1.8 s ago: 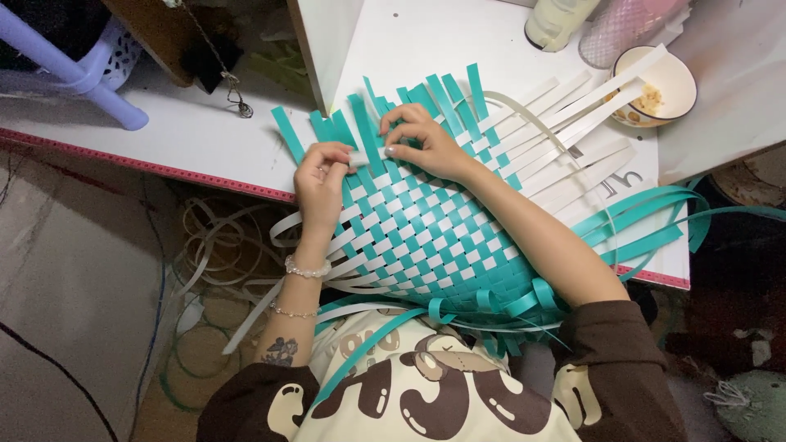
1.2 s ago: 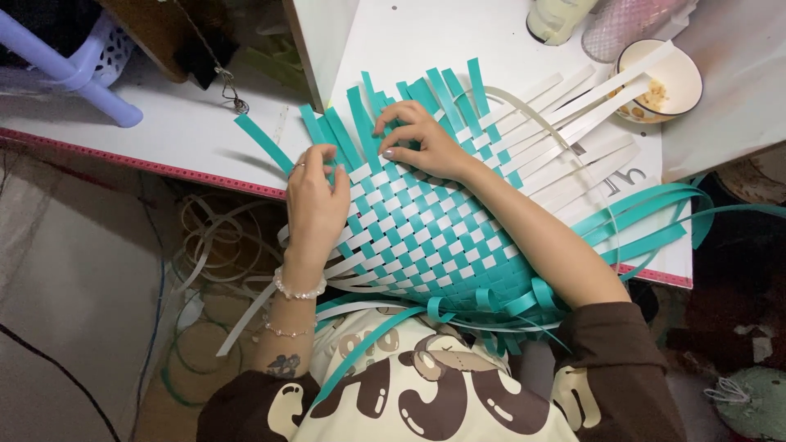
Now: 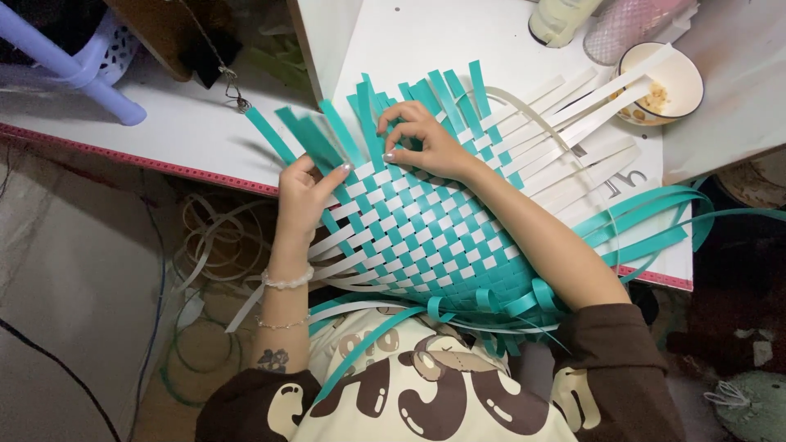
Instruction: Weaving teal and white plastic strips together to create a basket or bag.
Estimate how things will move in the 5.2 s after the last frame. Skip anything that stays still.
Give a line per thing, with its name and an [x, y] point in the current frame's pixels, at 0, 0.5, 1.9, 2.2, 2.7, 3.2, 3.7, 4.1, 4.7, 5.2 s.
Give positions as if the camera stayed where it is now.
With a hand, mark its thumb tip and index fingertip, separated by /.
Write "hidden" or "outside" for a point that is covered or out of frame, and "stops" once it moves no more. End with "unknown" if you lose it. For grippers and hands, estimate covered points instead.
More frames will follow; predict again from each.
long white plastic strip: [508, 98] [507, 98] [507, 105] [506, 106] [502, 106] [510, 106] [509, 105] [508, 109] [476, 102] [410, 139]
left hand: [351, 165]/[344, 159] [344, 193]/[360, 177] [335, 172]/[339, 167] [328, 174]/[325, 155] [324, 172]/[289, 140] [345, 184]/[333, 167] [350, 184]/[342, 185] [336, 193]/[328, 197] [286, 219]/[281, 222] [256, 259]/[254, 271]
right hand: [381, 156]/[385, 154] [378, 156]/[384, 154] [379, 148]/[377, 140] [379, 149]/[375, 136] [377, 155]/[376, 151] [381, 156]/[385, 153] [384, 158]/[383, 153] [382, 159]/[380, 154] [376, 159]/[373, 151] [377, 155]/[373, 149]

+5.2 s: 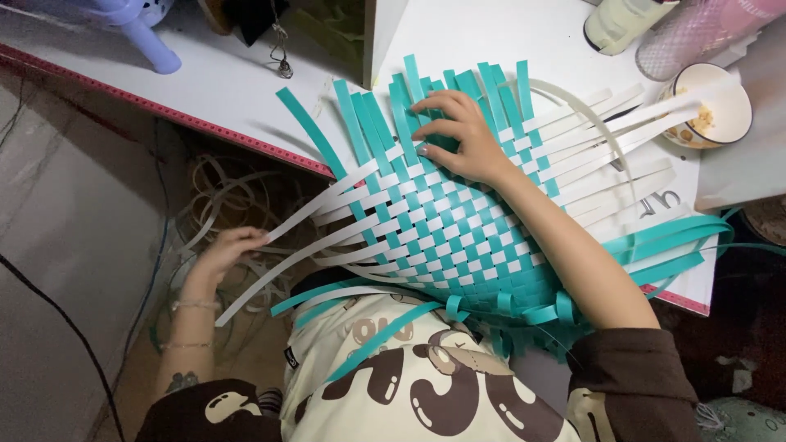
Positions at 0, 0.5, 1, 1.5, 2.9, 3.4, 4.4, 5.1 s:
teal and white woven basket: [452, 221] [452, 223] [454, 222] [452, 221] [456, 220] [453, 221] [452, 218] [473, 219]
long white plastic strip: [448, 133] [414, 142] [407, 145] [413, 142] [409, 121] [407, 134] [432, 127] [481, 100]
left hand: [271, 234]/[267, 246] [263, 238]/[261, 222] [256, 227]/[213, 152] [278, 313]/[303, 278] [264, 87]/[279, 85] [314, 185]/[319, 180] [342, 207]/[344, 192] [331, 195]/[332, 205]
right hand: [417, 146]/[413, 139] [414, 147]/[409, 135] [416, 147]/[411, 134] [420, 145]/[414, 136] [421, 145]/[413, 131] [416, 143]/[411, 125] [456, 104]/[437, 96] [651, 147]/[642, 135]

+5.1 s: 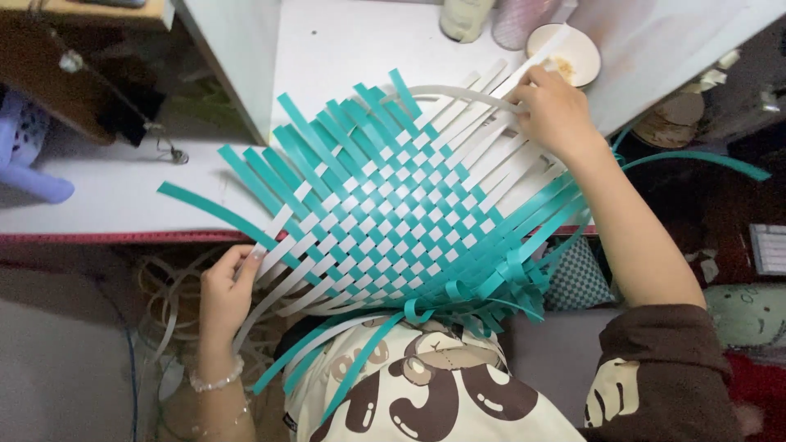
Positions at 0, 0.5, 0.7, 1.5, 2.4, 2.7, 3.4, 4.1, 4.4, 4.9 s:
long white plastic strip: [362, 123] [382, 78] [378, 66] [349, 80] [341, 122] [354, 121] [388, 111] stops
left hand: [259, 255]/[265, 264] [257, 259]/[263, 266] [258, 260]/[265, 266] [233, 263]/[247, 269] [249, 258]/[235, 288] [246, 263]/[236, 288] [238, 268]/[226, 292] [338, 195]/[334, 175] [371, 140]/[353, 141] [369, 135]/[361, 140]
right hand: [524, 111]/[514, 103] [572, 13]/[570, 6] unknown

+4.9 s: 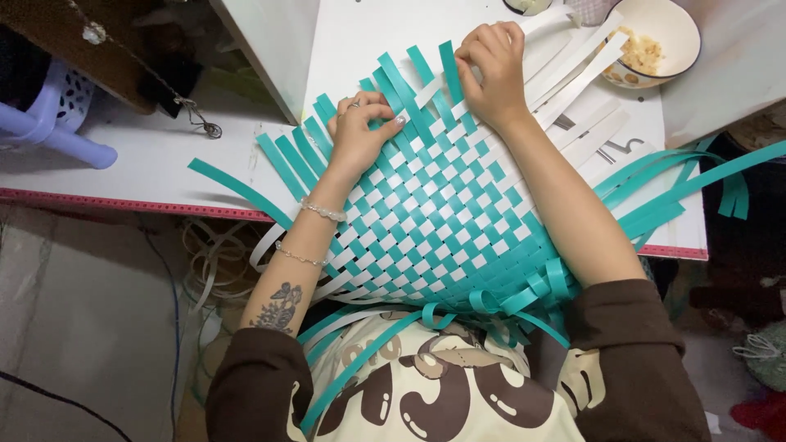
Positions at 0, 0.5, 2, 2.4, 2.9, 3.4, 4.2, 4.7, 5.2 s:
teal and white woven basket: [436, 211] [426, 217] stops
long white plastic strip: [427, 93] [402, 115] [420, 92] [412, 115] [414, 98] stops
left hand: [405, 119]/[397, 124] [398, 114]/[400, 125] [402, 127]/[400, 122] [402, 120]/[392, 124] [398, 116]/[394, 124] [405, 107]/[382, 115] [409, 107]/[375, 130] stops
right hand: [462, 54]/[460, 61] [399, 114]/[415, 113] [408, 103]/[418, 102] [410, 111]/[419, 116] [421, 110]/[433, 120] [414, 111]/[411, 108] [415, 110]/[417, 103] [419, 117]/[420, 111] [436, 132]/[437, 126]

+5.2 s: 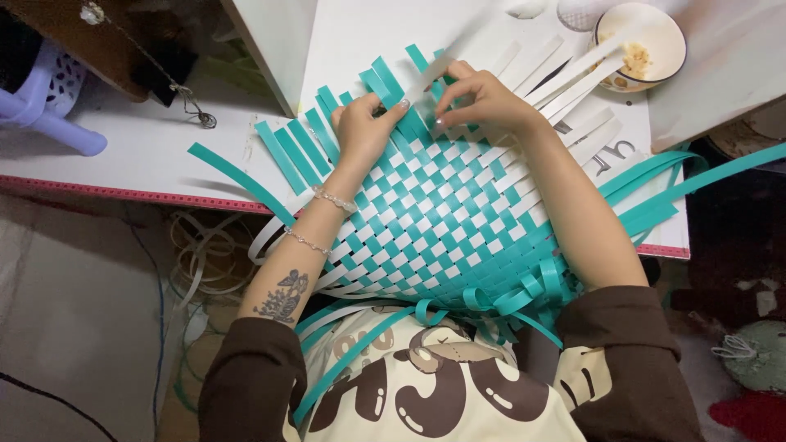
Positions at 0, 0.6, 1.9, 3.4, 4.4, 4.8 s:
long white plastic strip: [420, 86] [425, 83] [436, 81] [439, 79] [419, 122] [417, 120]
left hand: [407, 98]/[376, 123] [417, 93]/[377, 117] [427, 84]/[388, 104] [435, 86]/[389, 104] [309, 188]/[292, 176] [253, 246]/[238, 224]
right hand: [438, 124]/[438, 118] [419, 105]/[422, 97] [435, 90]/[431, 74] [453, 79]/[466, 67] [460, 86]/[519, 21] [459, 87]/[505, 49]

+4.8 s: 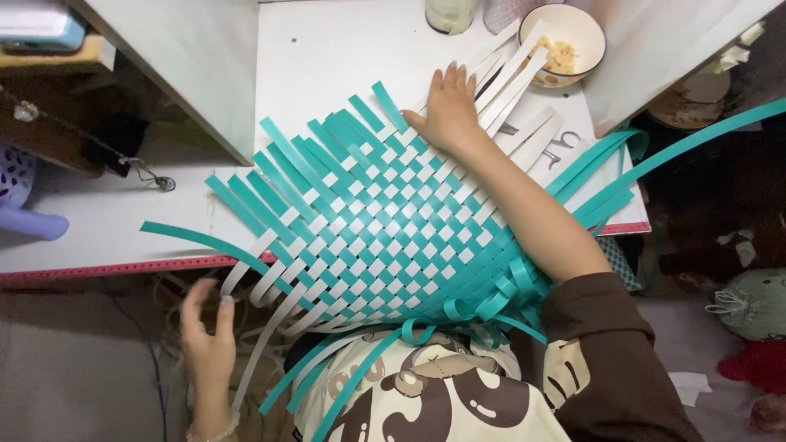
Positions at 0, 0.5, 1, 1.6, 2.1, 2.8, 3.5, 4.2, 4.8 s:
teal and white woven basket: [387, 236] [387, 235] [390, 234] [386, 235] [384, 244] [388, 255] [383, 244] [436, 217] [436, 217]
long white plastic strip: [366, 149] [350, 167] [353, 163] [326, 180] [329, 181] [336, 191] [354, 166] [404, 151] [404, 151]
left hand: [225, 301]/[207, 281] [201, 325]/[209, 335] [198, 326]/[204, 328] [213, 296]/[208, 289] [290, 253]/[251, 236] [298, 255]/[259, 248] [268, 295]/[239, 279] [282, 257]/[250, 253] [326, 263]/[301, 231]
right hand: [401, 110]/[438, 68] [402, 102]/[427, 72] [410, 93]/[440, 70] [383, 108]/[371, 92] [337, 170]/[339, 166] [340, 169]/[357, 169] [443, 214]/[423, 194] [676, 301]/[672, 299] [485, 357]/[485, 358]

